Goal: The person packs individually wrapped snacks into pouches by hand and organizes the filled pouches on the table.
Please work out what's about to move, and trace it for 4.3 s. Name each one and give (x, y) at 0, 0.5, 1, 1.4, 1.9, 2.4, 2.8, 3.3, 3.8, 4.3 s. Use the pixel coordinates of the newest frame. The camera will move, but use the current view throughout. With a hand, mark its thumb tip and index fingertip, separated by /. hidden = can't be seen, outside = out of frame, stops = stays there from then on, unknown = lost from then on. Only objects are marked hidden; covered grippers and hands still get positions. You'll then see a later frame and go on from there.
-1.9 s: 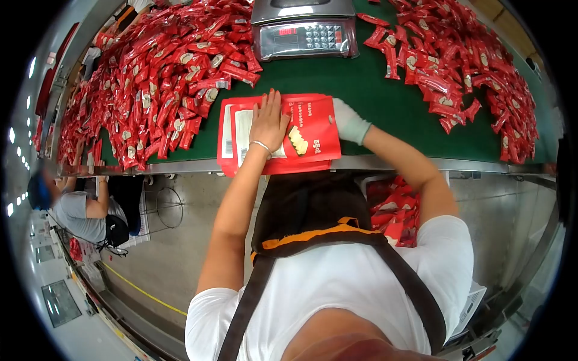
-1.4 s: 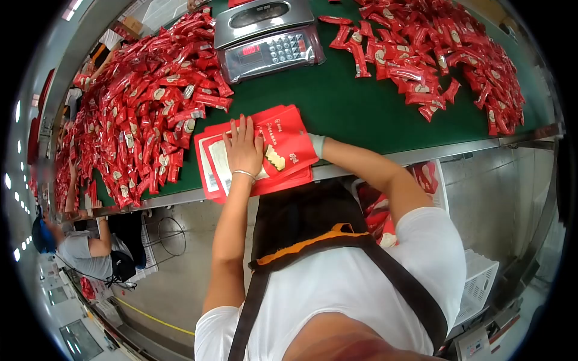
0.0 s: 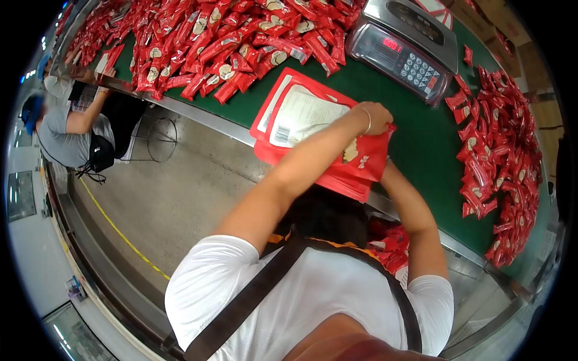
red snack pouch: (330, 135) (338, 138) (431, 37) (433, 44) (433, 44) (410, 229) (371, 306) (364, 291) hidden hidden
red snack pouch: hidden hidden (330, 130) (328, 140) (324, 140) (328, 145) (328, 145) (329, 143) (323, 133) (325, 136)
red wrapped snacks: hidden hidden hidden hidden hidden hidden hidden hidden (475, 156) (439, 144)
left hand: (385, 127)/(383, 123) (406, 110)/(399, 105) (277, 97)/(264, 85) (276, 120)/(270, 99) (347, 136)/(345, 111) unknown
right hand: (353, 134)/(341, 126) (375, 147)/(371, 123) (436, 42)/(432, 48) (427, 113)/(416, 109) (441, 106)/(423, 99) unknown

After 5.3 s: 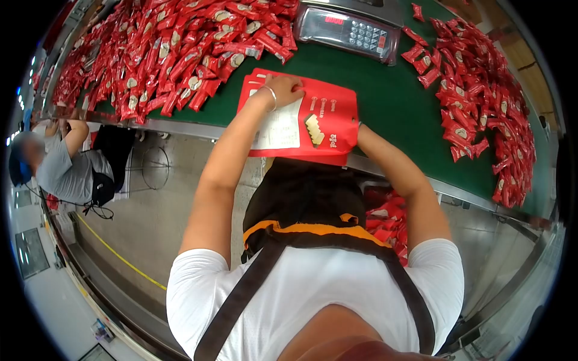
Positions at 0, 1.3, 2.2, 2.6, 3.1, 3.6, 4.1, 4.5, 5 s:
red wrapped snacks: hidden (408, 112) (411, 105) (403, 103) (366, 132) hidden hidden hidden hidden
red wrapped snacks: hidden hidden hidden (411, 85) (411, 85) (411, 85) (424, 139) (415, 139) hidden
left hand: (300, 90)/(300, 85) (307, 97)/(301, 76) (306, 95)/(300, 79) (304, 94)/(300, 79) (306, 96)/(301, 78) (313, 102)/(311, 80) (313, 98)/(311, 83) unknown
right hand: (315, 127)/(306, 114) (419, 117)/(434, 108) (420, 105)/(427, 88) (408, 116)/(413, 96) (363, 131)/(353, 119) (367, 109)/(366, 104) (434, 141)/(433, 121) (419, 152)/(421, 132) (326, 114)/(320, 109)

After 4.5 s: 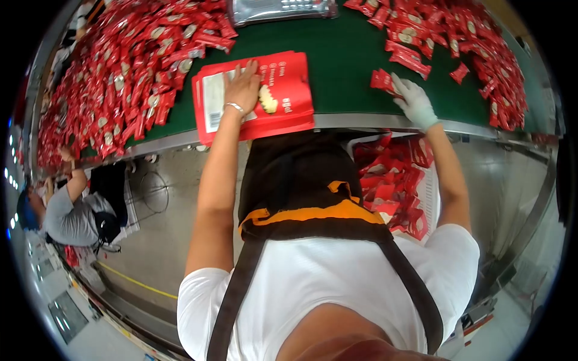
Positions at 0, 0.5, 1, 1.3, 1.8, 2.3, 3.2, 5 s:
red snack pouch: (255, 95) (262, 91) (260, 93) (258, 94) (253, 95) (257, 92) outside (456, 125)
red wrapped snacks: (408, 60) (408, 60) (410, 57) (318, 84) hidden hidden hidden hidden
right hand: (396, 95)/(389, 73) (287, 85)/(281, 82) (415, 68)/(422, 56) (311, 81)/(312, 74) (272, 94)/(265, 86) (265, 97)/(258, 87) outside (499, 129)/(498, 121)

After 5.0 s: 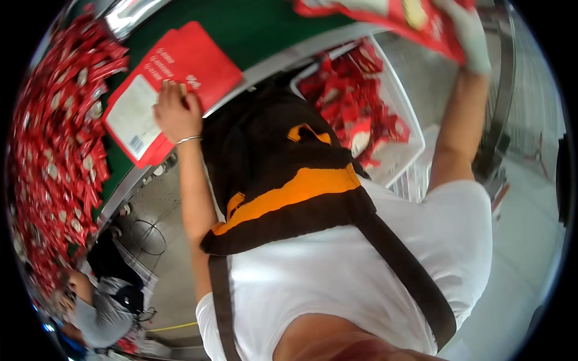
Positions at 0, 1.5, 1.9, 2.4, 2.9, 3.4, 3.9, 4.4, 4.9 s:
red snack pouch: (170, 95) (160, 88) (159, 92) (154, 93) (155, 97) (156, 96) (172, 87) stops
red wrapped snacks: hidden outside outside (266, 31) hidden hidden hidden hidden hidden
left hand: (187, 90)/(175, 79) (223, 67)/(206, 50) (223, 68)/(204, 54) (205, 56)/(198, 63) (196, 58)/(175, 56) (194, 53)/(194, 53) (153, 63)/(152, 63) (153, 77)/(132, 71) unknown
right hand: (437, 3)/outside outside outside (282, 22)/(264, 9) outside (211, 46)/(188, 44) (196, 75)/(181, 74) (201, 81)/(192, 81) outside

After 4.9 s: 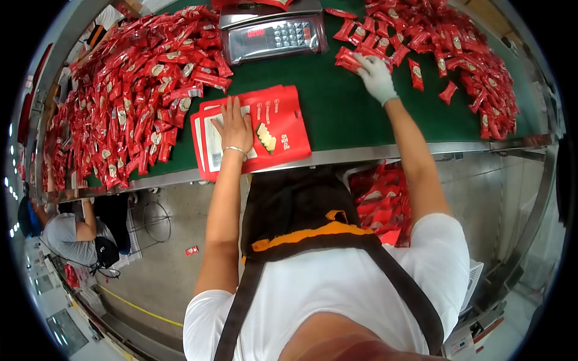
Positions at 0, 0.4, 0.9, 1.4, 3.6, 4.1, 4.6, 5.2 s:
red wrapped snacks: (352, 61) (323, 110) hidden hidden hidden hidden hidden hidden
right hand: (357, 72)/(352, 56) (342, 116)/(327, 99) (298, 109)/(295, 107) (377, 58)/(376, 45) (281, 118)/(284, 118) (357, 32)/(360, 25) (337, 30)/(345, 22) (300, 121)/(292, 114)

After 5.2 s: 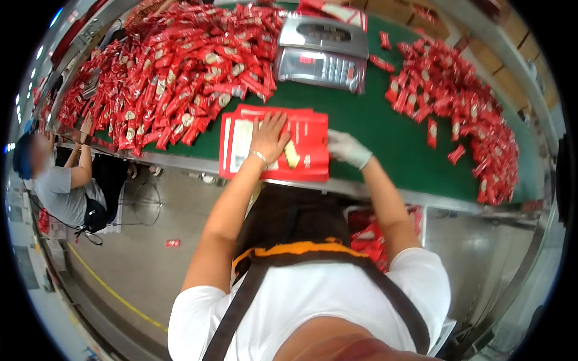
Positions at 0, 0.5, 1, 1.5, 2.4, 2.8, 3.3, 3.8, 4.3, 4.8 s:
red snack pouch: (278, 144) (275, 144) (272, 141) (276, 143) (331, 37) (331, 38) (326, 37) (348, 64) (454, 187) (496, 194)
left hand: (288, 132)/(283, 113) (294, 136)/(286, 113) (303, 130)/(294, 110) (286, 105)/(285, 107) (290, 159)/(285, 144) (291, 159)/(287, 145) (291, 158)/(287, 144) (295, 159)/(289, 143) (330, 181)/(330, 154) (335, 179)/(336, 155)
right hand: (328, 148)/(320, 140) (304, 158)/(293, 147) (280, 151)/(273, 139) (312, 126)/(310, 117) (359, 61)/(345, 66) (351, 92)/(346, 98) (348, 32)/(340, 40) (366, 67)/(363, 67) (487, 181)/(485, 178) (515, 190)/(519, 189)

